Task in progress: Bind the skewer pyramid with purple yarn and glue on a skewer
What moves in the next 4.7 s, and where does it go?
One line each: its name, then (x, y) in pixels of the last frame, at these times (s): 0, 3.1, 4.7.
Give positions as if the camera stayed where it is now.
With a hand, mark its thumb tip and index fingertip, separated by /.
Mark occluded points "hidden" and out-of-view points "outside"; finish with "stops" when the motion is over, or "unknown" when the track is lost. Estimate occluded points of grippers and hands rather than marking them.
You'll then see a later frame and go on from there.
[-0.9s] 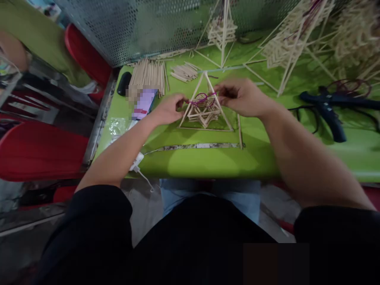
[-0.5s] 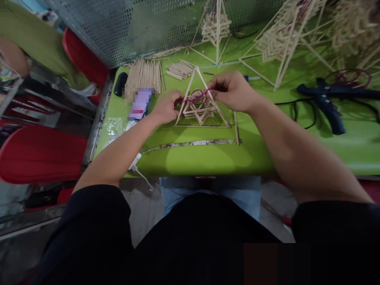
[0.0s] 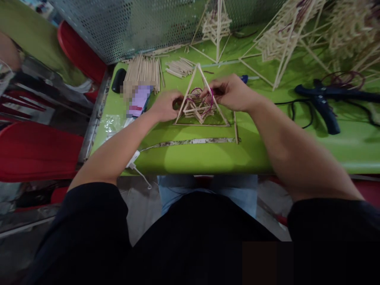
purple yarn: (202, 95) (202, 91) (195, 79)
left hand: (194, 112)/(183, 108) (199, 92)/(192, 92) (188, 66)/(185, 70)
right hand: (201, 102)/(206, 96) (206, 74)/(200, 92) unknown

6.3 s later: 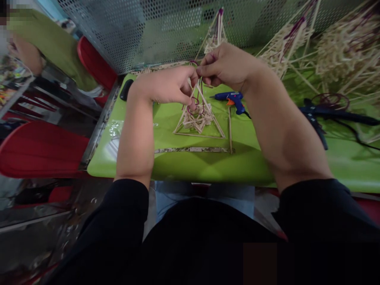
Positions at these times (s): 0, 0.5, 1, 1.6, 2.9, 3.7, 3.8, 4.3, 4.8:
purple yarn: (198, 85) (200, 85) (201, 90) (200, 89) (197, 80) (189, 66) (191, 71) (193, 70) (193, 58)
left hand: (196, 103)/(197, 91) (195, 99)/(197, 88) (195, 101)/(204, 80) (196, 98)/(198, 83) (173, 111)/(168, 113) (205, 57)/(183, 72) (203, 62)/(187, 70) (206, 57)/(193, 62) (207, 48)/(193, 55)
right hand: (189, 79)/(200, 79) (186, 78)/(197, 77) (186, 82)/(196, 80) (186, 81)/(196, 81) (184, 74)/(195, 71) (186, 70)/(194, 65) (185, 66)/(194, 58) (194, 51)/(193, 41) (190, 79)/(200, 69)

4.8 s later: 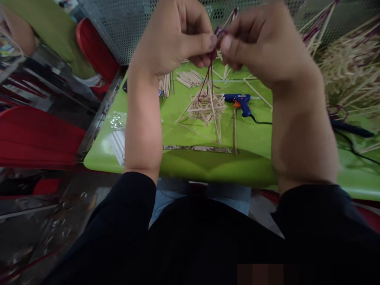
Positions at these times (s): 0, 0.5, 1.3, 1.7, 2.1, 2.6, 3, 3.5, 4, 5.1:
purple yarn: (213, 54) (214, 55) (216, 61) (211, 61) (209, 61) (209, 58) (211, 51) (211, 46) (214, 40) (209, 73)
left hand: (232, 44)/(215, 50) (219, 46)/(213, 49) (222, 82)/(204, 84) (217, 72)/(205, 85) (211, 78)/(202, 85) (217, 72)/(206, 83) (213, 72)/(203, 84) (214, 68)/(212, 78) (217, 66)/(216, 80) (214, 65)/(216, 80)
right hand: (206, 76)/(217, 66) (202, 82)/(213, 82) (209, 78)/(208, 77) (203, 73)/(213, 72) (198, 68)/(215, 68) (194, 69)/(216, 70) (205, 62)/(215, 68) (205, 59)/(215, 68) (196, 51)/(213, 61) (219, 61)/(210, 66)

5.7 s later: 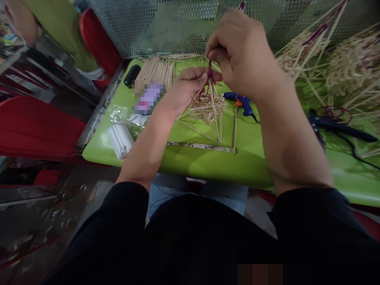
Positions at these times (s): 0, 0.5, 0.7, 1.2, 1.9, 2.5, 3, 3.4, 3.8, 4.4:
wooden skewer pyramid with stick lattice: (207, 106) (204, 99) (205, 96) (205, 95) (214, 96) (205, 102) (208, 98) (205, 99) stops
purple yarn: (210, 70) (203, 60) (201, 58) (206, 52) (208, 54) (203, 66) (209, 49) (203, 55) (203, 66) (203, 62)
left hand: (215, 67)/(212, 85) (204, 57)/(201, 68) (206, 61)/(205, 59) (204, 56)/(214, 54) (202, 55)/(209, 38) (201, 52)/(197, 73) (211, 62)/(210, 44) (207, 48)/(206, 61) (209, 60)/(200, 78) (208, 49)/(197, 64)
right hand: (221, 59)/(212, 60) (217, 64)/(215, 67) (214, 66)/(218, 69) (212, 65)/(214, 73) (209, 60)/(230, 67) (203, 75)/(219, 81) (212, 63)/(220, 66) (207, 67)/(213, 72) (199, 70)/(208, 74) (191, 66)/(207, 79)

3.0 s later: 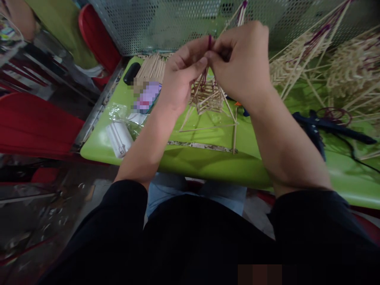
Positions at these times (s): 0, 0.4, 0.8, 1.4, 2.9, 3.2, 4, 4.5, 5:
wooden skewer pyramid with stick lattice: (208, 97) (204, 99) (206, 101) (204, 100) (203, 102) (203, 100) (206, 100) (206, 99) (204, 104)
purple yarn: (210, 48) (203, 53) (203, 64) (203, 61) (201, 62) (203, 66) (201, 60) (207, 52) (209, 59)
left hand: (212, 61)/(210, 42) (207, 46)/(206, 60) (210, 58)/(200, 76) (209, 47)/(197, 62) (205, 66)/(205, 58) (201, 60)/(197, 70) (202, 66)/(199, 63) (217, 53)/(211, 55) (205, 62)/(206, 67)
right hand: (212, 62)/(221, 64) (208, 65)/(213, 71) (199, 68)/(208, 73) (192, 65)/(207, 78) (202, 70)/(204, 78) (206, 72)/(212, 72) (203, 70)/(208, 72) (217, 64)/(215, 48) (221, 61)/(208, 58)

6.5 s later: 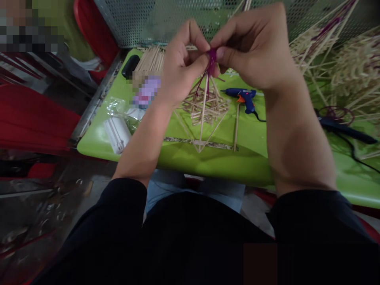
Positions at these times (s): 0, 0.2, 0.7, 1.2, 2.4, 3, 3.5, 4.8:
purple yarn: (212, 60) (209, 69) (214, 60) (211, 62) (218, 39) (216, 30) (215, 30) (216, 35)
left hand: (223, 49)/(236, 51) (212, 59)/(227, 56) (215, 68)/(207, 63) (250, 68)/(266, 58) (217, 67)/(209, 72) (216, 55)/(209, 67) (211, 61)/(213, 51) (210, 53)/(207, 61)
right hand: (205, 53)/(209, 57) (205, 62)/(214, 65) (204, 48)/(212, 60) (201, 50)/(217, 63) (201, 27)/(223, 65) (209, 48)/(227, 38) (216, 45)/(224, 39) (220, 42)/(224, 39)

